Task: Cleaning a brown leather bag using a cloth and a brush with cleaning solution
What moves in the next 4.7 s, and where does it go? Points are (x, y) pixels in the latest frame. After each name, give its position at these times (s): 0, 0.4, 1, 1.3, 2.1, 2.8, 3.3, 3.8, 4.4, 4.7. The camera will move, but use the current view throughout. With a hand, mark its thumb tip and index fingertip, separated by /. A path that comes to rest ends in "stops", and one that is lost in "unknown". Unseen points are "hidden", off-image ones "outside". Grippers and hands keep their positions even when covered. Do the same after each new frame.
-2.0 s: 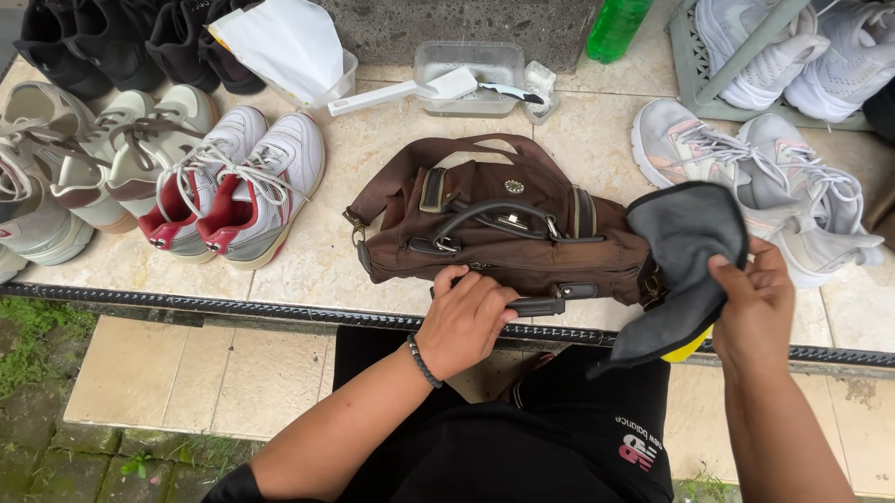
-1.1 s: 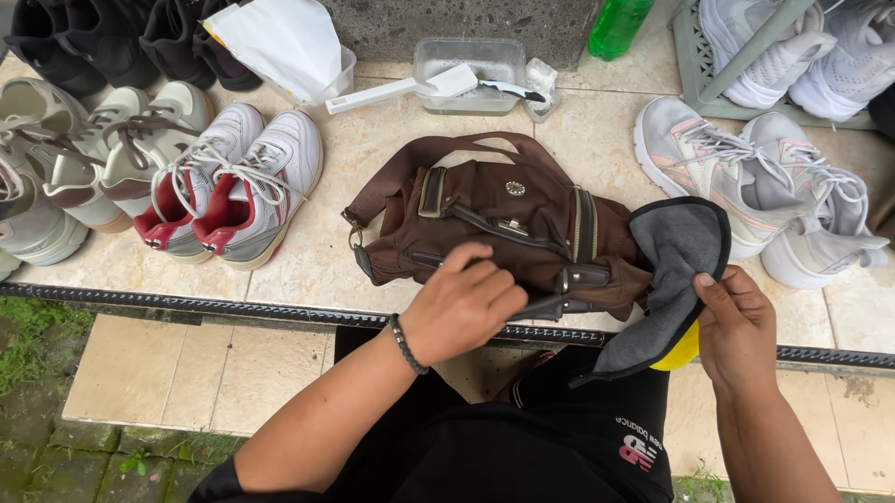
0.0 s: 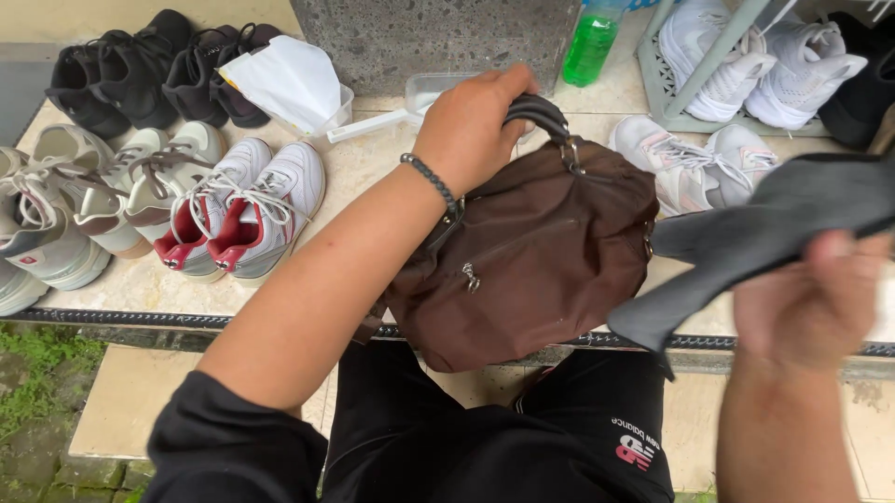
brown leather bag: (524, 251) (516, 230) (507, 233) (511, 233) (493, 246) (492, 263) (497, 260) stops
yellow and grey cloth: (748, 238) (573, 309) (563, 295) (532, 274) (672, 282) (603, 211) (625, 198) (602, 220) (614, 238) (633, 245)
left hand: (524, 128)/(529, 96) (511, 104)/(517, 75) (495, 101)/(496, 78) (495, 121)/(500, 91) (465, 196)/(479, 164) (483, 252)/(501, 237) (472, 241)/(484, 220) (475, 245)/(489, 223) (483, 235)/(495, 204) (469, 219)/(475, 184)
right hand: (827, 240)/(846, 176) (495, 340)/(519, 326) (525, 270)/(538, 253) (466, 274)/(458, 236) (723, 242)/(734, 210) (551, 212)/(591, 163) (653, 167)/(628, 164) (570, 220)/(570, 200) (557, 207)/(565, 200) (582, 208)/(572, 195)

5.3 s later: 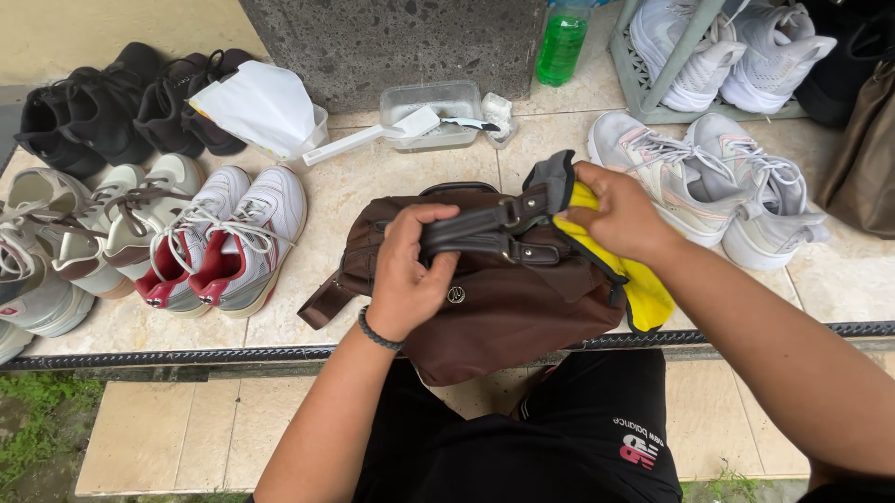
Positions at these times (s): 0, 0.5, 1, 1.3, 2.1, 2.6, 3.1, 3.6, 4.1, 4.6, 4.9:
brown leather bag: (485, 285) (484, 283) (490, 279) (488, 278) (476, 273) (476, 266) (470, 267) (475, 260) (494, 261) (483, 272) (507, 284)
yellow and grey cloth: (604, 245) (603, 250) (653, 270) (658, 271) (604, 253) (658, 234) (622, 254) (641, 257) (663, 271) (633, 275) (647, 276)
left hand: (453, 248)/(453, 212) (437, 242)/(429, 212) (422, 247)/(418, 212) (423, 249)/(423, 213) (458, 204)/(453, 166) (461, 171)/(451, 131) (450, 239)/(438, 204) (444, 233)/(420, 190) (439, 201)/(438, 169) (443, 204)/(443, 202) (477, 228)/(469, 210)
right hand: (558, 209)/(546, 187) (557, 231)/(553, 197) (634, 241)/(618, 222) (641, 232)/(641, 225) (573, 265)/(594, 224) (704, 201)/(686, 181) (591, 238)/(604, 248) (613, 232)/(624, 238) (644, 286)/(639, 272) (597, 300)/(602, 276) (606, 263)/(619, 246)

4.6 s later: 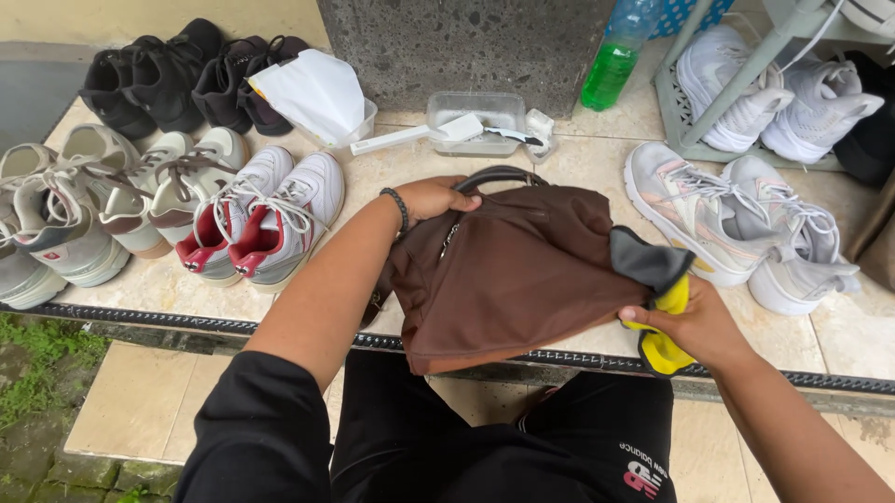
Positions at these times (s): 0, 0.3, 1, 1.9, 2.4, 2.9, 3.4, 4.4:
brown leather bag: (510, 272) (528, 290) (527, 263) (519, 239) (519, 276) (516, 286) (553, 312) (514, 275)
yellow and grey cloth: (660, 293) (670, 298) (654, 277) (641, 275) (658, 287) (639, 298) (730, 266) (577, 314)
left hand: (479, 203)/(479, 200) (505, 232)/(498, 214) (488, 271)/(467, 225) (464, 197)/(427, 188) (444, 200)/(413, 197) (494, 250)/(449, 214) (535, 262)/(543, 233) (550, 250)/(461, 207)
right hand: (621, 314)/(628, 291) (631, 280)/(645, 266) (608, 225)/(623, 229) (611, 235)/(624, 226) (652, 223)/(677, 234) (600, 274)/(604, 245) (734, 204)/(723, 215) (538, 315)/(533, 294)

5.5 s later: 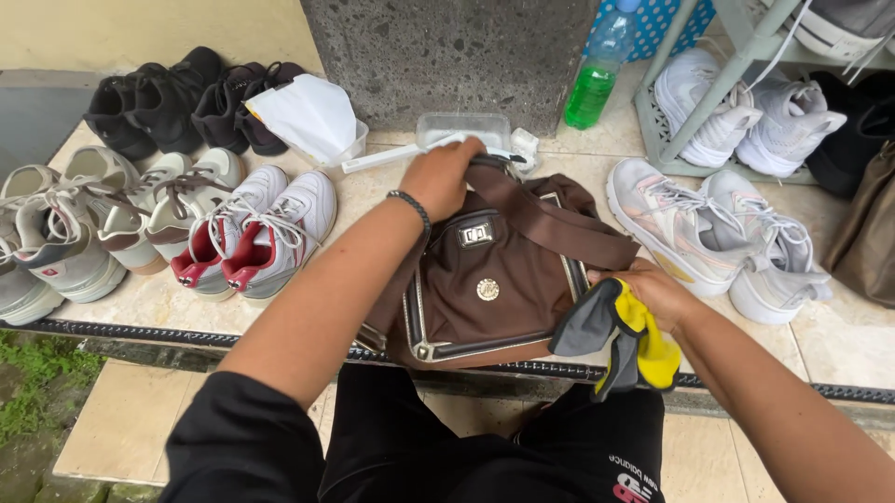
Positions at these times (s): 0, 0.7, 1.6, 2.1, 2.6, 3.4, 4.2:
brown leather bag: (492, 272) (491, 257) (493, 268) (485, 260) (486, 249) stops
yellow and grey cloth: (622, 335) (636, 345) (600, 314) (590, 300) (639, 282) (612, 285) (612, 285)
left hand: (460, 178)/(480, 151) (434, 336)/(398, 287) (422, 244)/(396, 230) (455, 248)/(450, 216) (466, 252)/(456, 213) (455, 223)/(449, 224) (403, 243)/(412, 231)
right hand: (594, 281)/(592, 281) (604, 326)/(611, 260) (587, 247)/(590, 251) (574, 249)/(586, 225) (657, 228)/(647, 224) (566, 230)/(568, 212) (552, 236)/(552, 219)

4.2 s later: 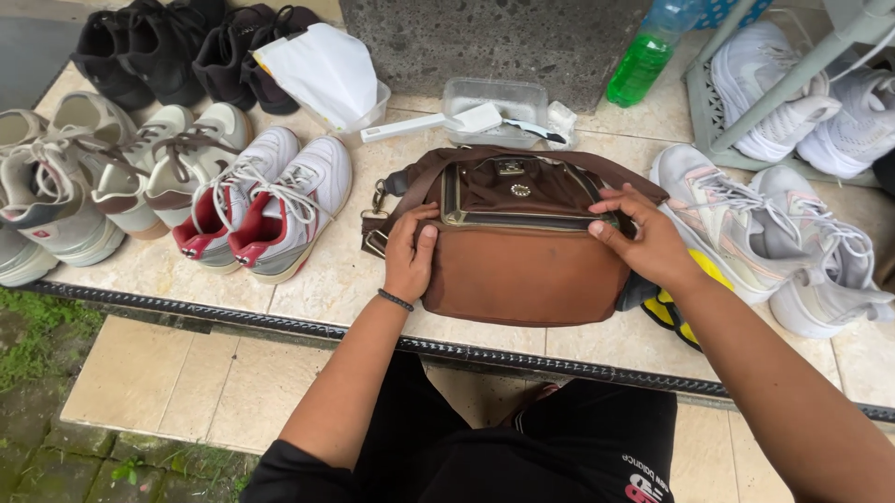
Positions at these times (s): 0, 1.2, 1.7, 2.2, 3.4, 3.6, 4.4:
white cleaning brush: (439, 122) (439, 122) (449, 129) (508, 116) (502, 118) stops
left hand: (429, 226)/(438, 213) (469, 269)/(416, 213) stops
right hand: (592, 229)/(593, 210) (452, 160)/(450, 144) (406, 142)/(406, 140) (538, 137)/(538, 114) (527, 133)/(525, 118) stops

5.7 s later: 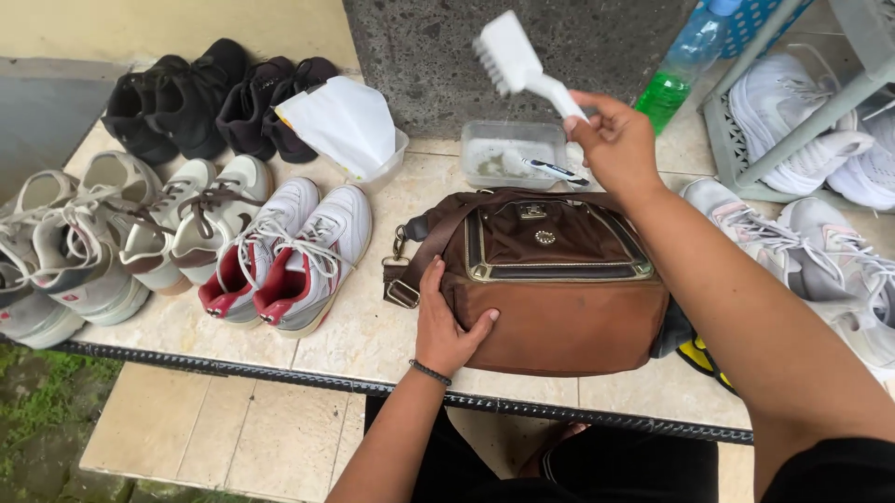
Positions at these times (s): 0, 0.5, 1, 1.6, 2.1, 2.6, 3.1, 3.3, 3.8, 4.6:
white cleaning brush: (531, 75) (539, 114) (553, 321) (632, 317) (648, 311) (531, 308) (627, 310) (515, 311) (641, 312) (619, 311)
left hand: (494, 312)/(442, 261) (489, 313)/(438, 263) (449, 289)/(443, 262) (498, 287)/(497, 261) (529, 287)/(519, 252) (524, 259)/(516, 266) (523, 259)/(512, 269) (518, 264)/(515, 272) (513, 261)/(514, 269) (513, 267)/(508, 273)
right hand: (571, 124)/(570, 94) (579, 158)/(581, 136) (610, 349)/(603, 347) (685, 349)/(674, 341) (712, 341)/(698, 328) (579, 330)/(572, 319) (677, 342)/(672, 326) (562, 337)/(559, 322) (691, 346)/(685, 329) (668, 334)/(661, 324)

